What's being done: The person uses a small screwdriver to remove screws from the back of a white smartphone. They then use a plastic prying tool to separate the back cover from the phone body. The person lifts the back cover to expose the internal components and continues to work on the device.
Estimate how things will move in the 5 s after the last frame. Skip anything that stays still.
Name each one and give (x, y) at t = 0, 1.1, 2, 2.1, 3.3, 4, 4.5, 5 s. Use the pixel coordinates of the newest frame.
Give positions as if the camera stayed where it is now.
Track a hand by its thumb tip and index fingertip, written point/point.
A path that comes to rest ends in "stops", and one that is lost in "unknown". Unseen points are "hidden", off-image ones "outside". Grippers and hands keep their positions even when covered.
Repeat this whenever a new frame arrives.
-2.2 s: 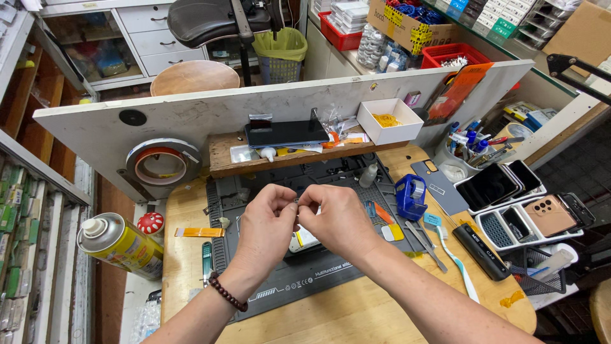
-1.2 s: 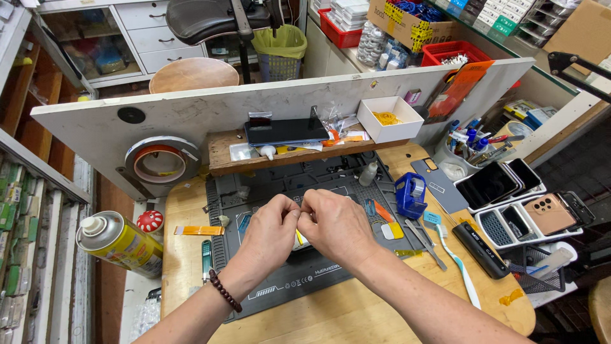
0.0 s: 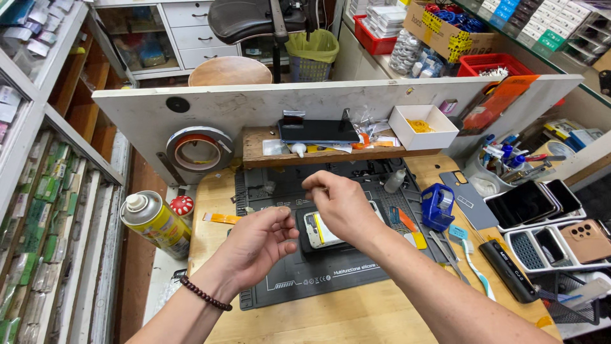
white smartphone with exposed battery: (334, 227) (334, 227) (334, 227) (334, 227) (336, 221) (344, 220) stops
small gold screwdriver: hidden (342, 196) (340, 204) (340, 206) (313, 210) hidden hidden hidden
left hand: (284, 209)/(287, 216) (299, 207)/(305, 217) (303, 216)/(308, 224) (302, 216)/(309, 222) (320, 250)/(306, 213) stops
right hand: (311, 190)/(308, 182) (345, 188)/(346, 177) (341, 198)/(342, 190) (341, 202)/(342, 193) (310, 217)/(312, 205) (310, 221)/(313, 208) (309, 218)/(309, 205) (304, 221)/(310, 212)

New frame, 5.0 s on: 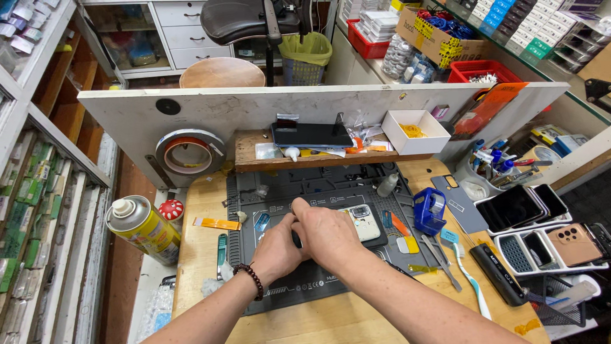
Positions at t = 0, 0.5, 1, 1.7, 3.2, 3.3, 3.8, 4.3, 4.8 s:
small gold screwdriver: hidden hidden (372, 225) (383, 230) (347, 210) (348, 207) (340, 213) (336, 223) (325, 230)
left hand: (315, 253)/(300, 219) (314, 254)/(299, 217) (304, 232)/(293, 210) (300, 214)/(318, 207) (297, 214)/(301, 212) (293, 214)/(298, 212) (295, 220)/(299, 219) (304, 232)/(306, 229) (313, 262)/(295, 217)
right hand: (297, 227)/(304, 217) (305, 227)/(300, 211) (369, 225)/(373, 217) (383, 226)/(385, 221) (345, 208)/(350, 196) (343, 203)/(350, 191) (337, 211)/(340, 197) (334, 223)/(336, 208) (325, 235)/(322, 223)

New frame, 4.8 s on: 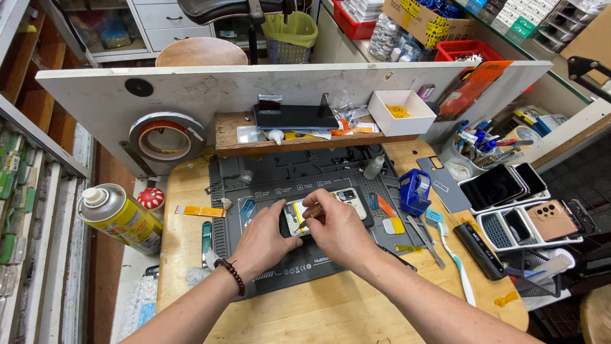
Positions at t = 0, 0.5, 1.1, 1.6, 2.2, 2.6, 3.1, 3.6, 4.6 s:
small gold screwdriver: (310, 213) (295, 212) hidden hidden hidden (338, 207) (359, 210) (360, 206) (341, 191)
left hand: (300, 245)/(281, 201) (299, 238)/(290, 203) (295, 231)/(288, 212) (300, 238)/(288, 206) (299, 235)/(288, 204) (289, 236)/(280, 200) (298, 188)/(301, 184) (302, 184)/(301, 185) (295, 198)/(298, 196)
right hand: (311, 218)/(308, 206) (294, 223)/(292, 207) (291, 225)/(286, 212) (296, 222)/(297, 209) (295, 223)/(296, 209) (336, 205)/(341, 194) (357, 207)/(361, 201) (359, 203)/(363, 197) (340, 186)/(344, 176)

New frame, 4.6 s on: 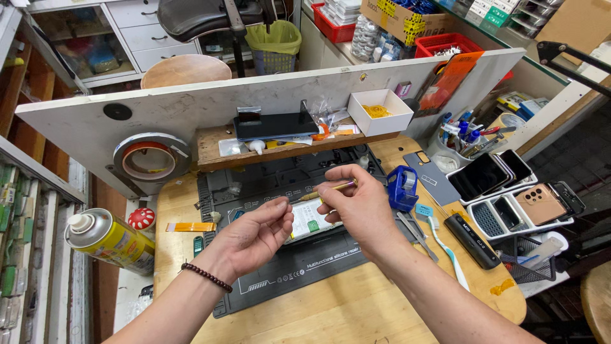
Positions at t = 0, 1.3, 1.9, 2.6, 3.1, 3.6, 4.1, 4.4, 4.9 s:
small gold screwdriver: (323, 192) (306, 219) (302, 220) (290, 218) (297, 219) (293, 225) (295, 218) (296, 219) (283, 216)
left hand: (280, 203)/(283, 201) (291, 249)/(271, 205) (289, 248)/(271, 208) (289, 246)/(272, 207) (289, 248)/(271, 209) (289, 246)/(272, 209) stops
right hand: (320, 187)/(325, 177) (306, 225)/(302, 212) (302, 226)/(298, 214) (291, 229)/(293, 216) (292, 221)/(295, 206) (289, 229)/(295, 216) (291, 221)/(295, 209) (289, 222)/(295, 211) (286, 226)/(286, 213)

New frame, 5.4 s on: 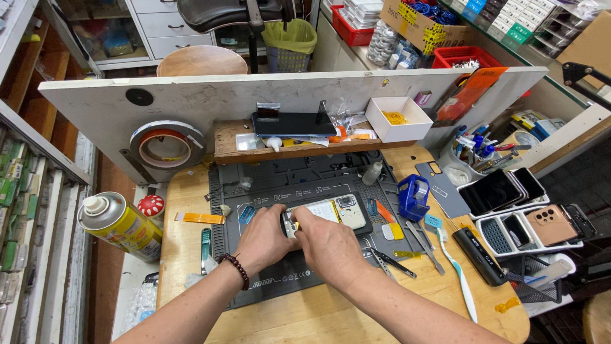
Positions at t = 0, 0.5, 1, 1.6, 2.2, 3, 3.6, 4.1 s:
small gold screwdriver: (295, 224) (343, 217) (361, 210) (361, 206) (339, 201) (341, 214) (312, 186) (302, 185)
left hand: (301, 243)/(281, 206) (283, 215)/(279, 191) (304, 196)/(306, 193) (297, 204)/(293, 202) (292, 206)/(293, 202) (301, 225)/(300, 220) (293, 217)/(284, 202) (294, 220)/(288, 207)
right hand: (299, 233)/(300, 221) (335, 216)/(340, 207) (354, 212)/(356, 207) (356, 205)/(359, 199) (336, 196)/(339, 188) (334, 213)/(335, 197) (307, 192)/(309, 180) (301, 192)/(302, 182)

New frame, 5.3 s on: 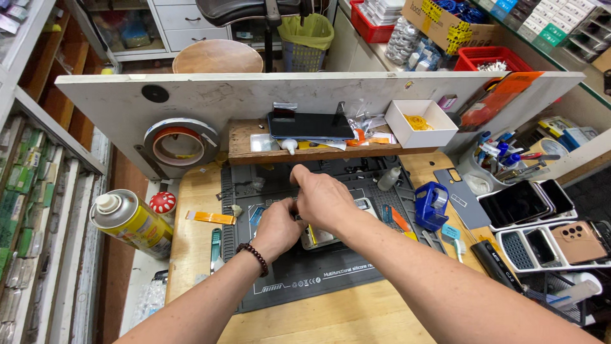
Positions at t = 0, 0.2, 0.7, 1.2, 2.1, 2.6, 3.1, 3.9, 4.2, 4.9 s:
white smartphone with exposed battery: (334, 224) (339, 220) (330, 225) (338, 224) (336, 225) (335, 225) (337, 223) (338, 224) (341, 220) (357, 206)
small gold screwdriver: hidden hidden hidden (398, 235) (388, 214) (388, 214) (388, 214) (411, 232) (412, 226) hidden
left hand: (307, 220)/(303, 209) (304, 221)/(300, 207) (305, 221)/(300, 210) (333, 263)/(332, 225) (320, 255)/(305, 216) (326, 251)/(311, 205) (341, 245)/(330, 208) (340, 251)/(327, 212) (343, 247)/(328, 214) (346, 184)/(365, 206)
right hand: (302, 198)/(300, 180) (297, 200)/(293, 185) (329, 192)/(332, 163) (379, 234)/(382, 227) (364, 242)/(369, 196) (363, 245)/(353, 198) (361, 246)/(349, 198) (396, 244)/(389, 212) (391, 237)/(392, 216) (357, 215)/(347, 219)

